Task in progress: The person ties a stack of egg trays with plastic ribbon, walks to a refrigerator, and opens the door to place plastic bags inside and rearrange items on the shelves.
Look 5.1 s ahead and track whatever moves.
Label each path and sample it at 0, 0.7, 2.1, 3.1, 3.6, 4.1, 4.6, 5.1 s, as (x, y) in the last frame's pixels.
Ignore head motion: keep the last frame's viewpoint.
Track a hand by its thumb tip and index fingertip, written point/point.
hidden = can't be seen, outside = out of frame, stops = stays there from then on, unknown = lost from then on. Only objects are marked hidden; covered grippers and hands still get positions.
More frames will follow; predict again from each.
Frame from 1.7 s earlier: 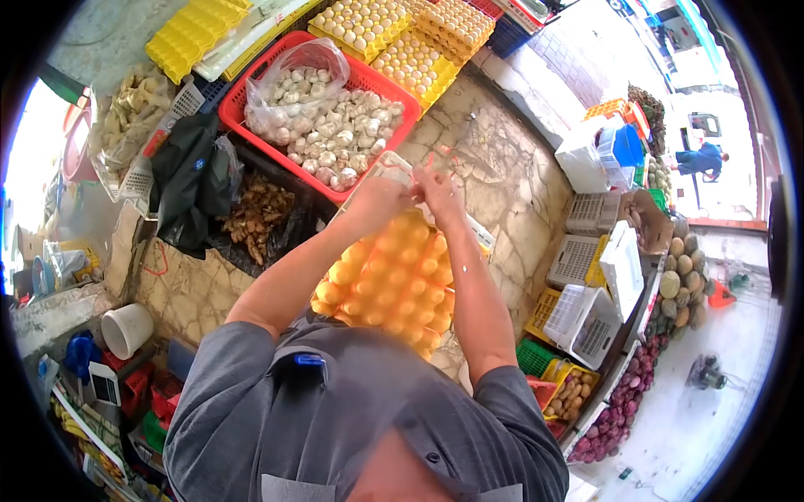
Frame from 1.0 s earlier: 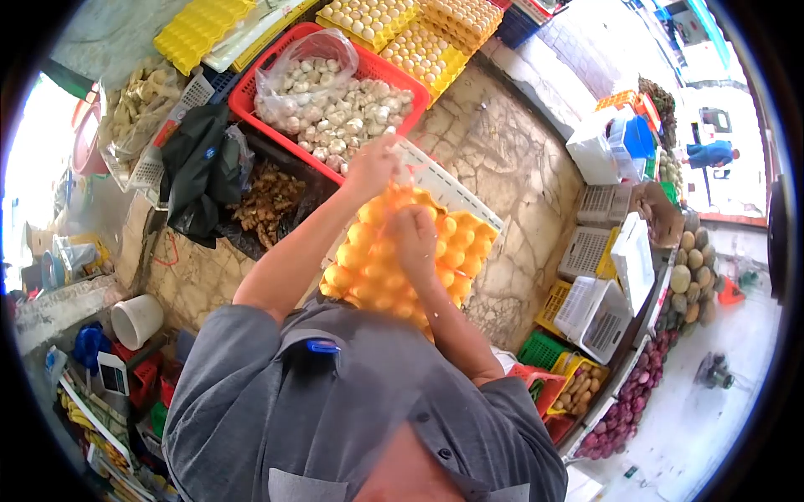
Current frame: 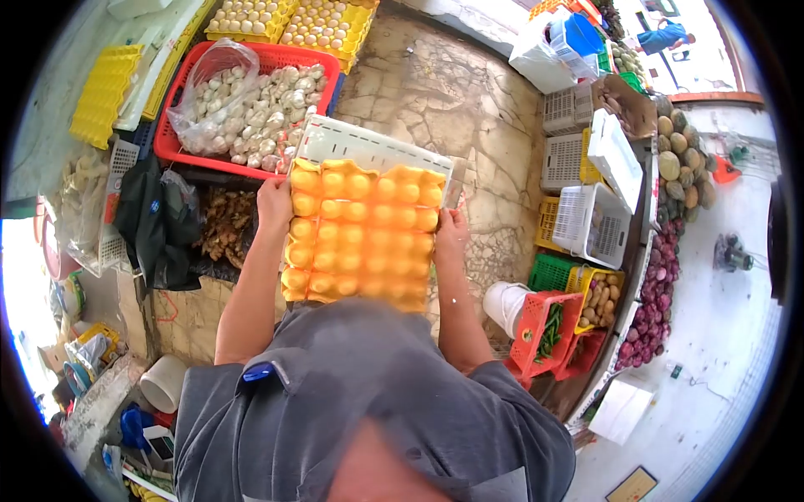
stack of yellow egg trays: (362, 235) (378, 200) (358, 229) (374, 233) (363, 234) (357, 238) (357, 230) (369, 232)
red plastic ribbon: (364, 226) (387, 194) (338, 121) (409, 104) (354, 128) (339, 154) (350, 167) (383, 183)
left hand: (288, 178)/(288, 184) (305, 226)/(317, 215) (344, 112)/(340, 123) (356, 140)/(348, 152) (354, 138)/(347, 149) (342, 134)/(343, 136) (284, 151)/(292, 149) (280, 161)/(288, 166)
right hand: (445, 209)/(441, 212) (405, 106)/(405, 111) (336, 145)/(337, 145) (531, 71)/(526, 73) (369, 116)/(368, 127) (355, 157)/(351, 163) (398, 161)/(393, 168) (476, 184)/(465, 186)

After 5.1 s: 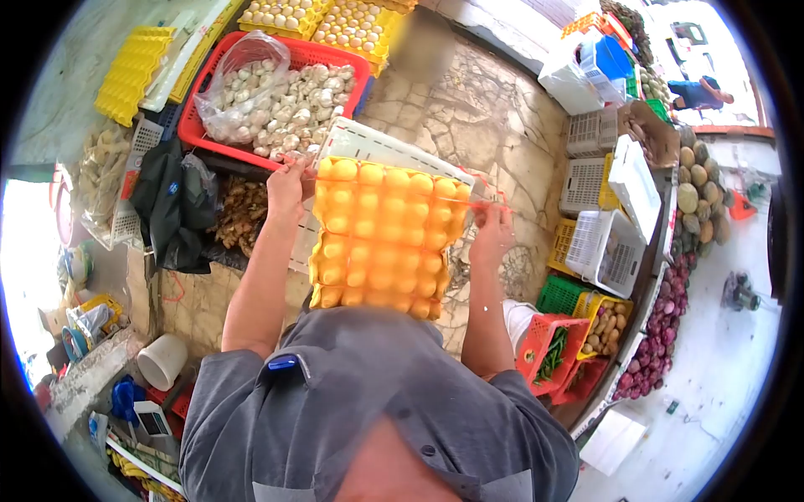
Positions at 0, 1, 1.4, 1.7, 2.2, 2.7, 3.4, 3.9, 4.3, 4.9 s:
stack of yellow egg trays: (383, 238) (391, 237) (411, 240) (437, 256) (428, 232) (483, 248) (498, 256) (486, 275) (470, 269) (466, 272)
red plastic ribbon: (402, 191) (391, 247) (443, 243) (550, 223) (417, 208) (442, 232) (429, 257) (436, 281) (420, 283) (417, 285)
left hand: (302, 159)/(310, 164) (332, 163)/(340, 164) (333, 176)/(346, 171) (359, 214)/(364, 216) (360, 191)/(365, 193) (411, 291)/(414, 277) (432, 282)/(420, 274) (419, 297)/(406, 285) (397, 294)/(407, 280) (397, 289)/(403, 287)
right hand: (494, 201)/(484, 202) (466, 203)/(461, 194) (516, 211)/(507, 204) (545, 263)/(532, 247) (392, 260)/(389, 257) (415, 250)/(407, 228) (457, 299)/(465, 292) (420, 327)/(429, 321) (413, 303)/(419, 292) (422, 307)/(406, 298)

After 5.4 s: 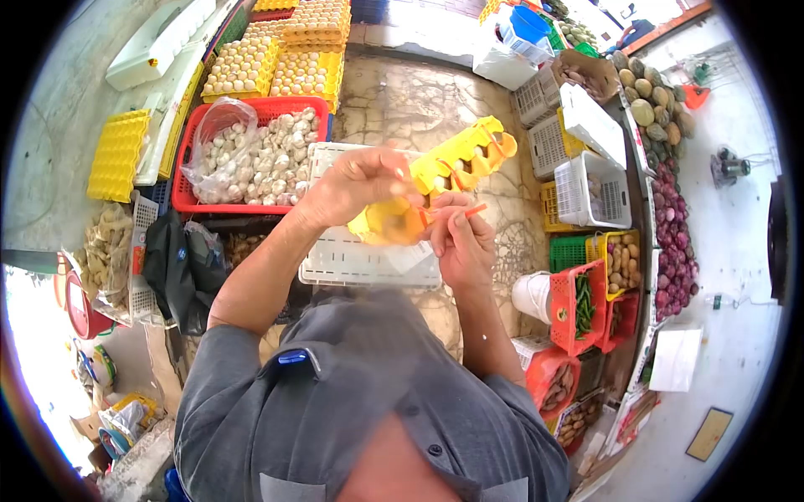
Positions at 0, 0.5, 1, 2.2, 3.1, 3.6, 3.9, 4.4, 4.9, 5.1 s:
stack of yellow egg trays: (433, 178) (429, 180) (427, 178) (431, 177) (434, 163) (408, 173) (401, 178) (411, 172) (440, 162) (449, 163)
red plastic ribbon: (433, 216) (404, 209) (393, 208) (404, 218) (418, 194) (410, 186) (401, 198) (403, 198) (447, 169) (457, 168)
left hand: (406, 188)/(411, 185) (368, 150)/(374, 152) (338, 147)/(344, 150) (369, 175)/(380, 190) (404, 206)/(401, 204) (404, 210)/(402, 204) (392, 208)/(394, 200) (400, 214)/(403, 196) (409, 219)/(412, 200) (407, 224)/(407, 204)
right hand: (460, 209)/(434, 214) (445, 222)/(436, 238) (431, 240)/(427, 254) (442, 244)/(435, 257) (420, 189)/(415, 194) (417, 192)/(418, 185) (411, 198)/(414, 196) (413, 210)/(415, 208) (420, 209)/(426, 204) (426, 208)/(430, 208)

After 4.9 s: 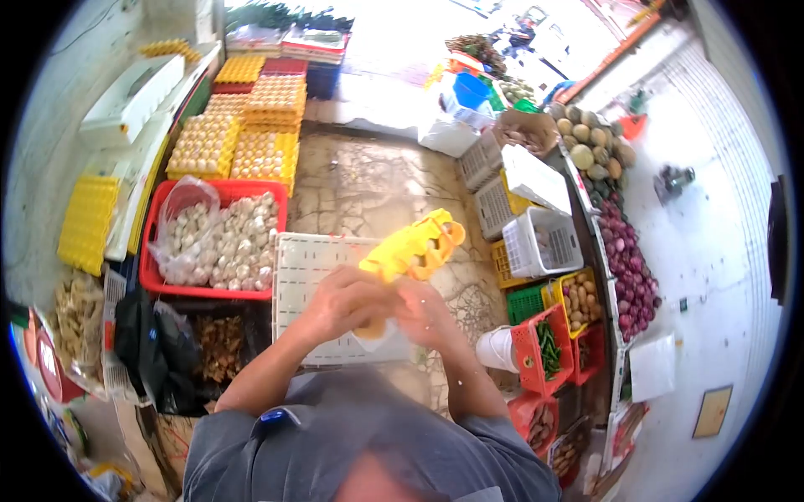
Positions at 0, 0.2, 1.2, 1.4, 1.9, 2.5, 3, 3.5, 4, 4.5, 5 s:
stack of yellow egg trays: (402, 261) (407, 260) (407, 262) (404, 263) (405, 262) (392, 269) (394, 271) (399, 270) (402, 291) (359, 287) (343, 301)
red plastic ribbon: (408, 266) (418, 263) (417, 267) (413, 271) (387, 293) (372, 301) (371, 304) (372, 304) (432, 302) (370, 286) (352, 304)
left hand: (379, 312)/(381, 297) (378, 315)/(377, 300) (381, 316)/(373, 294) (374, 314)/(366, 298) (372, 308)/(359, 306) (328, 300)/(324, 285) (363, 354)/(348, 292) (356, 304)/(357, 297) (403, 357)/(405, 350) (374, 358)/(378, 351) (350, 370)/(353, 361)
right hand: (388, 303)/(393, 298) (393, 301)/(396, 299) (388, 302)/(393, 301) (388, 304)/(391, 302) (396, 306)/(398, 304) (425, 312)/(421, 307) (421, 273)/(413, 261) (416, 268)/(404, 254) (412, 299)/(403, 293) (351, 317)/(356, 310) (400, 379)/(389, 376)

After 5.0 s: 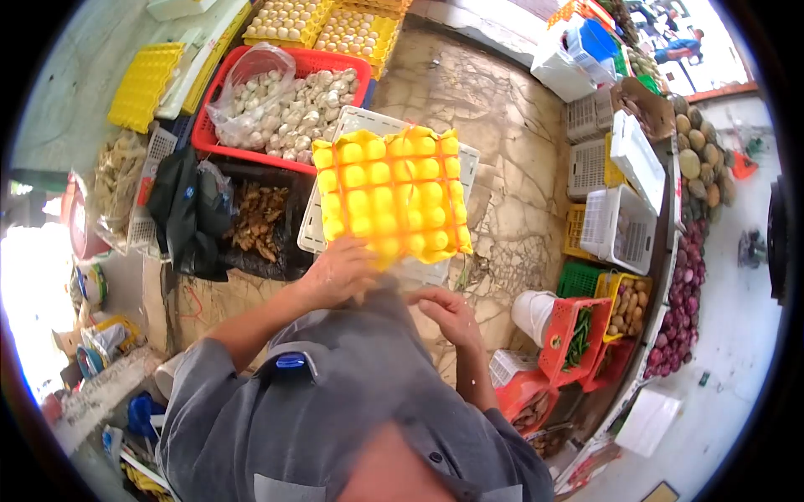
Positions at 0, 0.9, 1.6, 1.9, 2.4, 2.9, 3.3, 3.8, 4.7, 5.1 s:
red plastic ribbon: (396, 201) (479, 244) (479, 244) (442, 232) (438, 215) (414, 191) (437, 219) (483, 201) (534, 188) (542, 220)
blue-handled folding knife: (290, 363) (442, 281) (492, 245) (543, 275) (516, 294) (506, 292) (505, 293) (482, 189) (536, 164) (554, 186)
left hand: (368, 277)/(374, 269) (440, 308)/(453, 300) (489, 262)/(483, 261) (440, 232)/(414, 224) (426, 209)/(405, 210) (424, 195)/(405, 192) (472, 145)/(454, 159) (478, 153)/(460, 164) (512, 186)/(508, 162) (494, 202)/(486, 204)
right hand: (418, 310)/(408, 301) (509, 311)/(493, 311) (524, 271)/(512, 261) (558, 270)/(548, 263) (530, 289)/(522, 285) (518, 281)/(511, 274) (520, 280)/(505, 272) (486, 209)/(499, 174) (543, 190)/(540, 158) (564, 205)/(572, 186)

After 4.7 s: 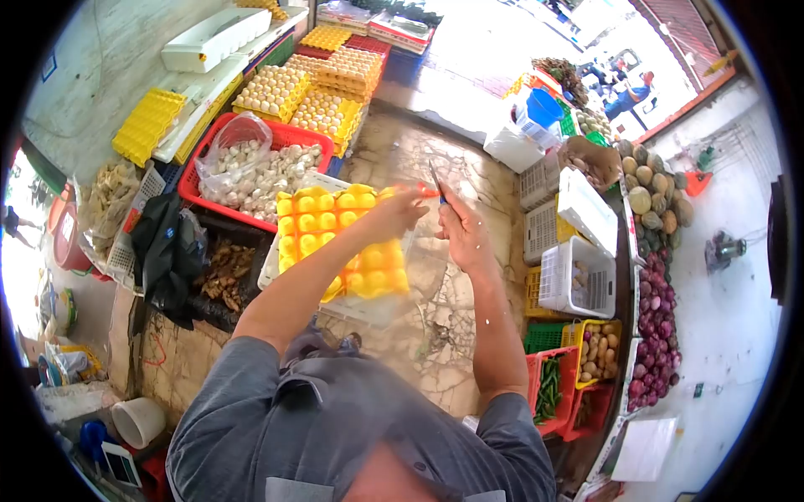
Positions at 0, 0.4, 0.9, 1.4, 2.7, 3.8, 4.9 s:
red plastic ribbon: (423, 195) (442, 227) (379, 239) (399, 231) (418, 282) (383, 275) (321, 255)
blue-handled folding knife: (441, 192) (472, 220) (440, 334) (411, 347) (317, 394) stops
left hand: (425, 214)/(425, 199) (411, 228)/(408, 234) (395, 218)/(389, 198) (394, 232)/(391, 237) (413, 263)/(419, 266) (389, 270)/(396, 266) (395, 295)/(392, 293)
right hand: (445, 208)/(442, 185) (482, 233)/(488, 217) (452, 313)/(447, 309) (406, 363)/(402, 356) (404, 292)/(401, 278) (399, 266)/(401, 268) (405, 296)/(403, 294)

